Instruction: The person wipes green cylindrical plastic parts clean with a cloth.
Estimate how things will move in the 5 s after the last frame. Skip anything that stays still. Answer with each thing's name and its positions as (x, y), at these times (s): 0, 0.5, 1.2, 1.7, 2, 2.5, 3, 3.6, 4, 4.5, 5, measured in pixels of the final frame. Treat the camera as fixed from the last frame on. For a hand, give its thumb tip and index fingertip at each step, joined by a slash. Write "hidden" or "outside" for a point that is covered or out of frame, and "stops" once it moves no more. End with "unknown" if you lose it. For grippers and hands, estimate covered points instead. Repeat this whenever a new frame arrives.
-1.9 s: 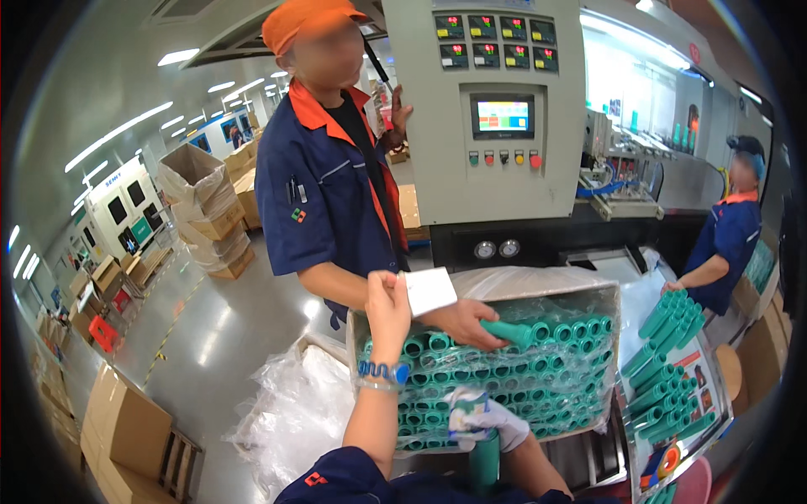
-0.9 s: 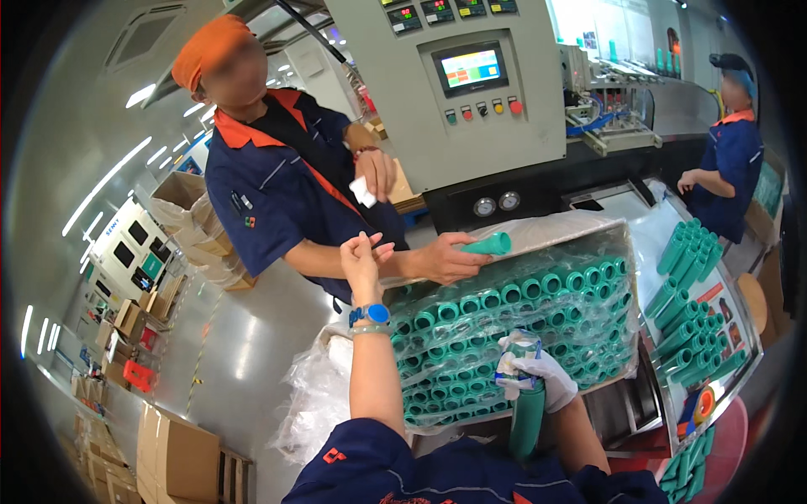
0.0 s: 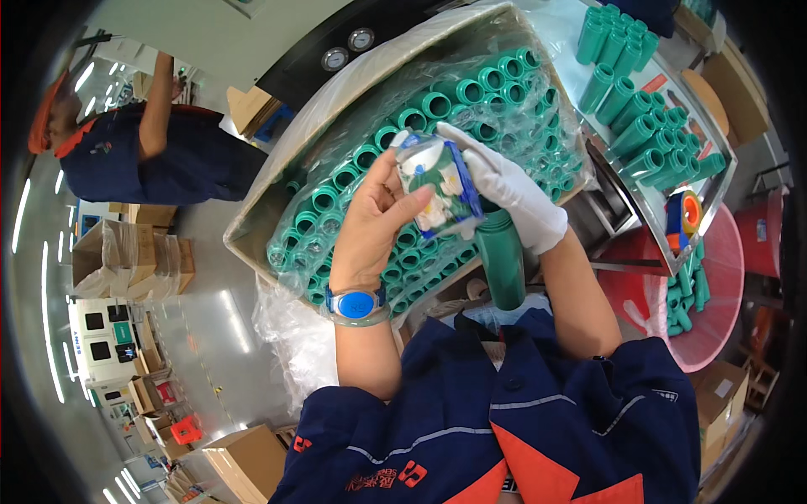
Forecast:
blue patterned tissue packet: (436, 184) (483, 210) (546, 294) (602, 326) (630, 388) (618, 395) (610, 415) (598, 395) hidden hidden hidden
green plastic bottle: (501, 257) (547, 240) (558, 233) (564, 242) (577, 249) (596, 243) (625, 147) (623, 131) (608, 126) (544, 255) (542, 184)
left hand: (427, 186)/(417, 144) (459, 204)/(480, 191) (549, 315)/(564, 284) (604, 348)/(604, 352) (606, 422)/(616, 412) (599, 371)/(596, 368) (591, 395)/(604, 384) (567, 391)/(589, 377) (563, 409)/(601, 397) (473, 236)/(547, 288) (544, 231)/(510, 186)
right hand: (469, 161)/(443, 127) (542, 138)/(515, 141) (557, 155)/(530, 157) (564, 177)/(543, 180) (578, 174)/(556, 177) (604, 145)/(579, 151) (726, 74)/(651, 31) (721, 52)/(639, 10) (699, 29)/(621, 1) (640, 194)/(578, 95) (564, 87)/(558, 68)

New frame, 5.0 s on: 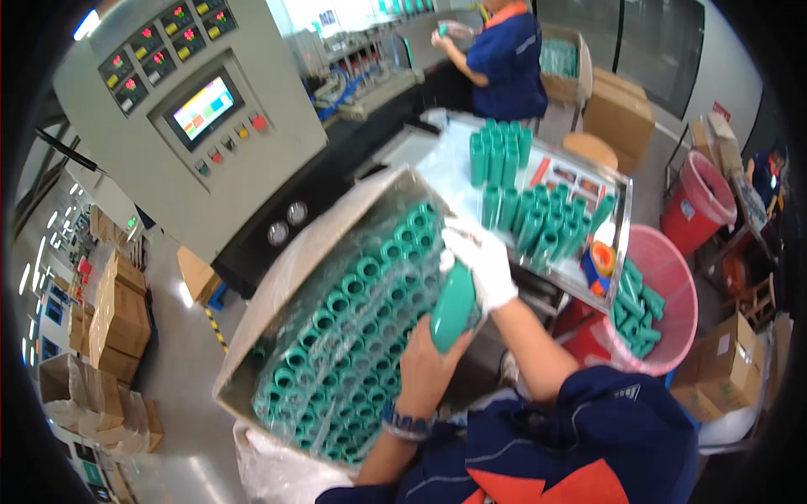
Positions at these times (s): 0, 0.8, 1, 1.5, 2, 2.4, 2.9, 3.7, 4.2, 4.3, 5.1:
green plastic bottle: (453, 305) (460, 298) (462, 306) (440, 298) (469, 305) (477, 323) (445, 285) (473, 304) (454, 294) (457, 311) (460, 264)
left hand: (466, 336)/(433, 314) (478, 328)/(439, 305) (461, 322)/(454, 313) (394, 304)/(454, 300) (392, 267)/(431, 277) (451, 252)/(471, 269) (413, 229)/(431, 243) (447, 236)/(464, 258) (443, 239)/(452, 254) (448, 244)/(461, 258) (388, 232)/(416, 236)
right hand: (447, 235)/(443, 220) (459, 219)/(452, 210) (488, 202)/(443, 212) (411, 268)/(422, 249) (451, 271)/(426, 278) (457, 297)/(441, 308) (482, 377)/(468, 371) (475, 285)/(457, 300) (438, 321)/(450, 297) (442, 316)/(441, 309) (543, 256)/(487, 248)

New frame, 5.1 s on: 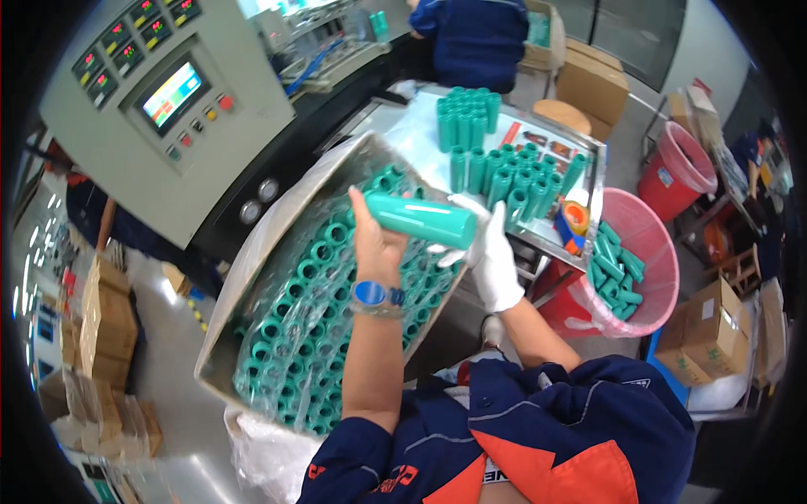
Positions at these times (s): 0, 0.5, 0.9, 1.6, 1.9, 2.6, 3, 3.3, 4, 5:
green plastic bottle: (421, 219) (527, 228) (522, 217) (386, 244) (416, 238) (467, 160) (456, 141) (448, 147) (426, 125) (443, 172)
left hand: (349, 193)/(379, 197) (473, 188)/(497, 199) (458, 181)/(483, 187) (369, 213)/(365, 211) (401, 203)/(405, 197) (410, 126)/(426, 133) (401, 129)/(417, 127) (400, 126)/(401, 132) (418, 123)/(402, 121) (439, 160)/(432, 172)
right hand: (503, 203)/(447, 201) (547, 240)/(549, 211) (577, 216)/(552, 200) (387, 283)/(379, 240) (426, 298)/(417, 282) (501, 162)/(476, 173) (499, 141)/(470, 157) (483, 143)/(458, 164) (512, 121)/(500, 141) (497, 110)/(496, 113)

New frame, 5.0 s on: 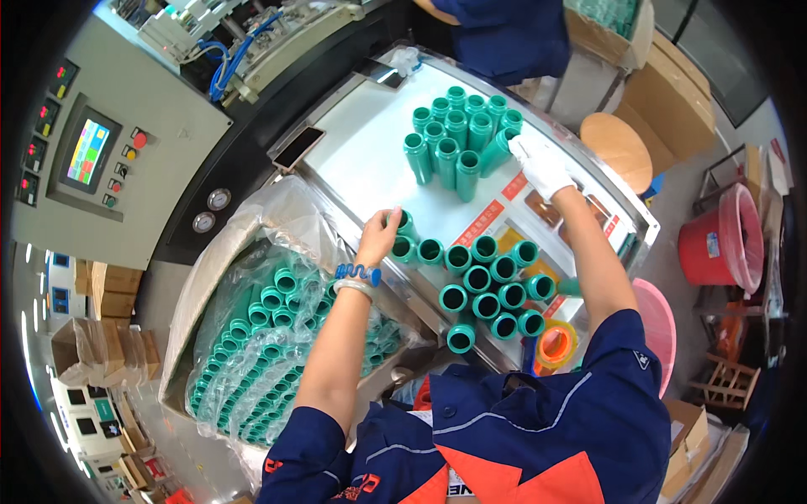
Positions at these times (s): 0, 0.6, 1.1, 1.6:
green plastic bottle: (499, 149) (520, 282) (459, 289) (433, 300)
left hand: (398, 211)/(394, 217) (516, 332)/(528, 258) (473, 322)/(453, 252) (446, 325)/(414, 265)
right hand: (510, 148)/(511, 146) (573, 259)/(571, 230) (497, 326)/(496, 240) (462, 330)/(453, 250)

